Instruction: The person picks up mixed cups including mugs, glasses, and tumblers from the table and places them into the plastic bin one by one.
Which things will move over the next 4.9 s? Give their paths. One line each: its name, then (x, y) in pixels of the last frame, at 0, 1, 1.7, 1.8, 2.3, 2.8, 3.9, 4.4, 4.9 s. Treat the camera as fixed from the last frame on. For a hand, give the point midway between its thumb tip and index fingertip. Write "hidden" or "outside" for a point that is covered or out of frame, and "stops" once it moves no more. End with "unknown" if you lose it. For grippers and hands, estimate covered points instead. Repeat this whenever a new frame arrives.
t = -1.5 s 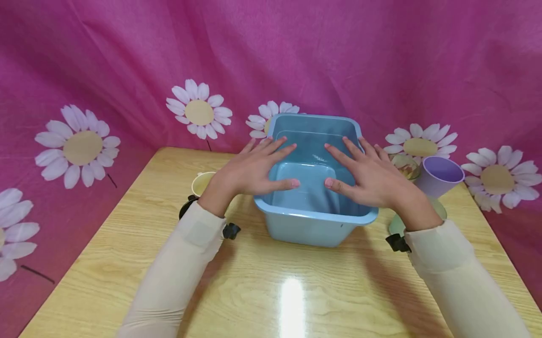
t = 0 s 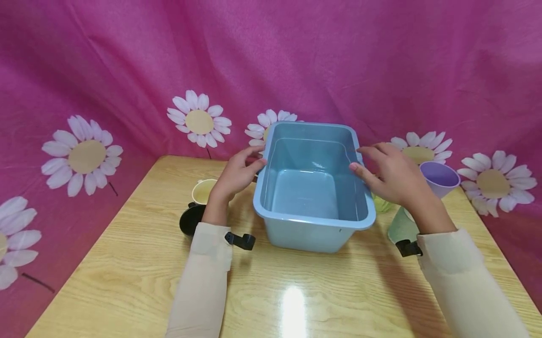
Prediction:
translucent teal plastic tumbler: (407, 225) (407, 225) (407, 225) (407, 225) (409, 223) (409, 224) (421, 205) (426, 185) (425, 167)
right hand: (353, 160) (393, 175) (403, 204) (404, 208) (401, 214) (402, 214) (413, 197) (420, 176) (418, 156)

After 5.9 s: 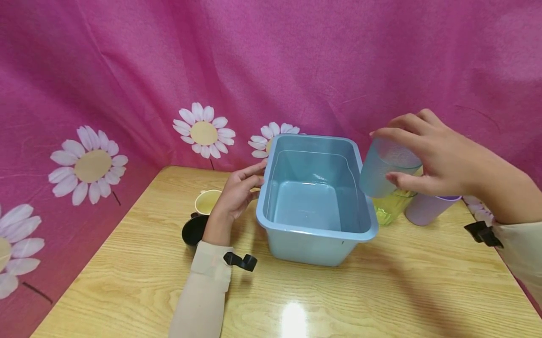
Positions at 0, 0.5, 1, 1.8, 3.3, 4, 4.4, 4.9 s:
translucent teal plastic tumbler: (388, 167) (373, 171) (364, 175) (345, 193) (331, 213) stops
right hand: (381, 158) (365, 164) (355, 168) (339, 188) (327, 216) (325, 220) (324, 220) (326, 212)

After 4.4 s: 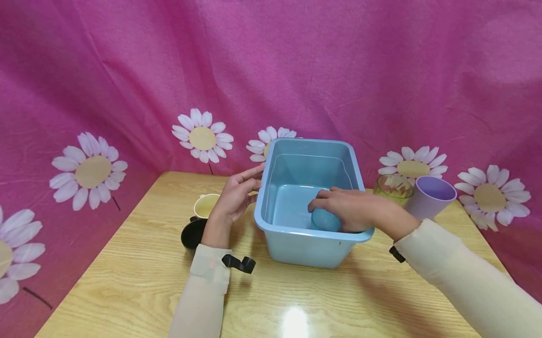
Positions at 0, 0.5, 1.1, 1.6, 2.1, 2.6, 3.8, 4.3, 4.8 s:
right hand: (322, 222) (323, 213) (343, 188) (380, 179) (409, 179) (420, 183) (421, 189) (424, 187) (429, 183)

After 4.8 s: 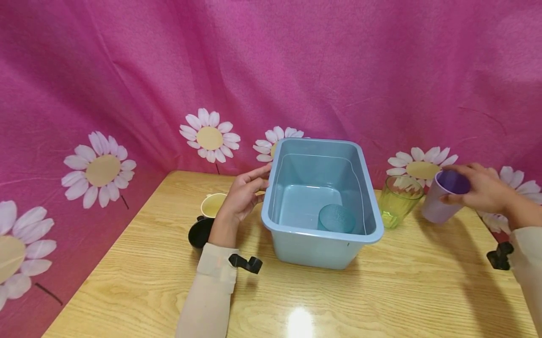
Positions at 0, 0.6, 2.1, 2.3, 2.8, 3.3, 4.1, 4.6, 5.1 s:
purple plastic cup: (445, 196) (452, 186) (447, 159) (445, 157) (428, 152) (412, 149) (392, 147) (377, 149) (360, 157)
right hand: (439, 184) (443, 175) (436, 148) (433, 146) (416, 142) (401, 140) (383, 140) (365, 145) (350, 153)

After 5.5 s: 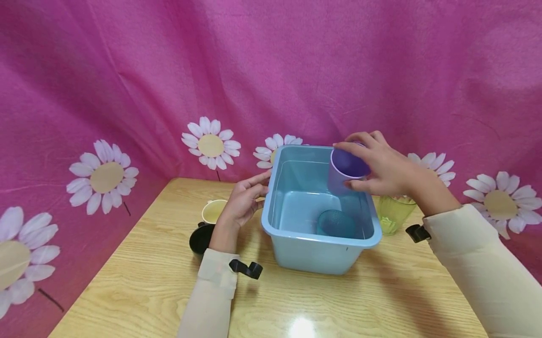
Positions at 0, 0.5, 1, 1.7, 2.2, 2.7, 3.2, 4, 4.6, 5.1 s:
purple plastic cup: (347, 171) (342, 181) (336, 186) (332, 194) (332, 198) (332, 198) (331, 199) (331, 199) (336, 197) (336, 197)
right hand: (341, 165) (337, 173) (332, 178) (330, 189) (331, 196) (331, 197) (331, 197) (331, 196) (336, 184) (355, 174)

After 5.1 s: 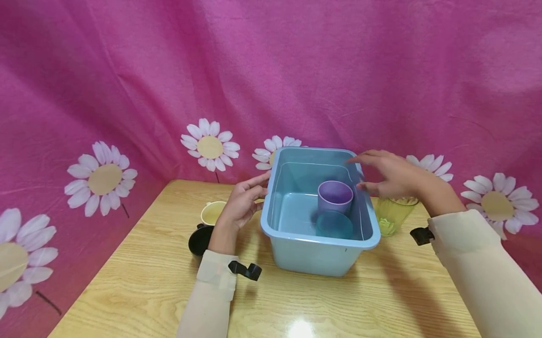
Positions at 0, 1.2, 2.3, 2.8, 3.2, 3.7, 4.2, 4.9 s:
clear yellow-green glass: (395, 209) (395, 209) (394, 209) (395, 208) (398, 201) (404, 191) (406, 176) (396, 154)
right hand: (354, 175) (389, 190) (385, 195) (387, 193) (392, 187) (397, 176) (398, 164) (383, 140)

